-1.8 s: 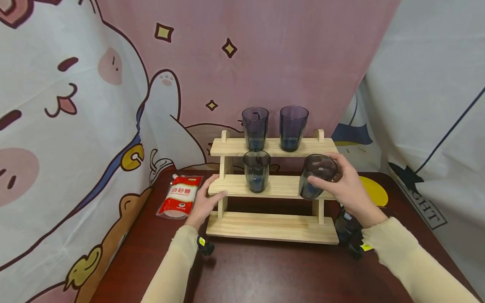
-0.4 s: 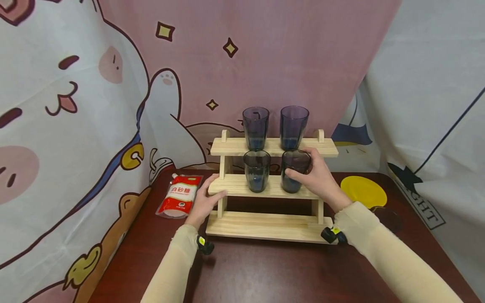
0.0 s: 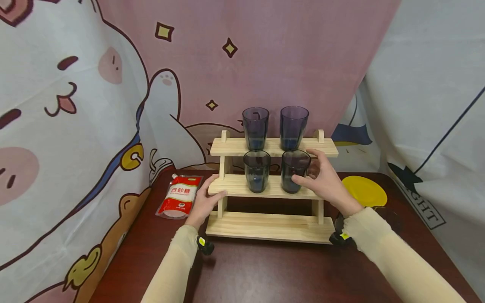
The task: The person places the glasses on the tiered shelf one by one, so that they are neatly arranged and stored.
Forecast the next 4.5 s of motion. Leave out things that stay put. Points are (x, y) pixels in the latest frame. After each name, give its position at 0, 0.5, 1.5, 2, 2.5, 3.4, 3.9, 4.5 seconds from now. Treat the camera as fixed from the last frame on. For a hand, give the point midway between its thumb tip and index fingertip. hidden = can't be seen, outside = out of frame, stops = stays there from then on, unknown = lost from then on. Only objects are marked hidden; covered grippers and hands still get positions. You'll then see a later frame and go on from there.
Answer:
dark tinted glass: (387, 221) (387, 221) (387, 221) (387, 221) (385, 227) (391, 228) (411, 217) (377, 204)
right hand: (306, 162) (336, 174) (398, 200) (396, 212) (387, 218) (397, 220) (421, 207) (379, 195)

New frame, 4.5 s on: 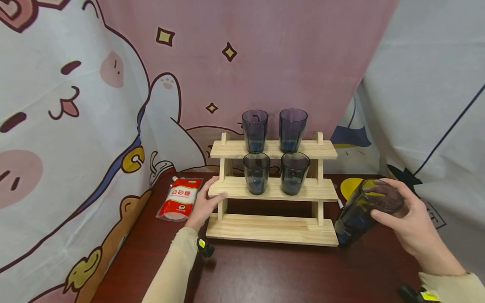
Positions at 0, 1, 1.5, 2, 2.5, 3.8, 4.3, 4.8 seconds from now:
dark tinted glass: (373, 205) (291, 215) (274, 218) (262, 217) (259, 216) stops
right hand: (378, 197) (295, 208) (278, 213) (265, 212) (260, 211) (299, 215) (339, 211) (369, 211)

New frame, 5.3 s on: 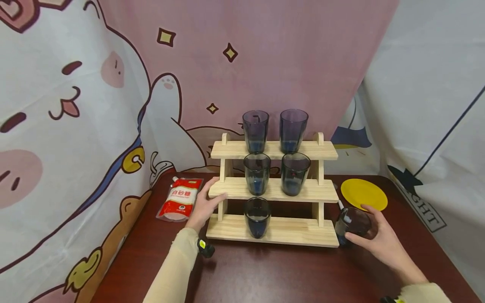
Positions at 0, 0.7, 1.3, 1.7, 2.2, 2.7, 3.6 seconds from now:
dark tinted glass: (352, 226) (353, 226) (356, 228) (361, 225) (351, 219) (323, 218) (297, 217)
right hand: (360, 219) (357, 220) (361, 220) (367, 215) (355, 213) (327, 211) (302, 211)

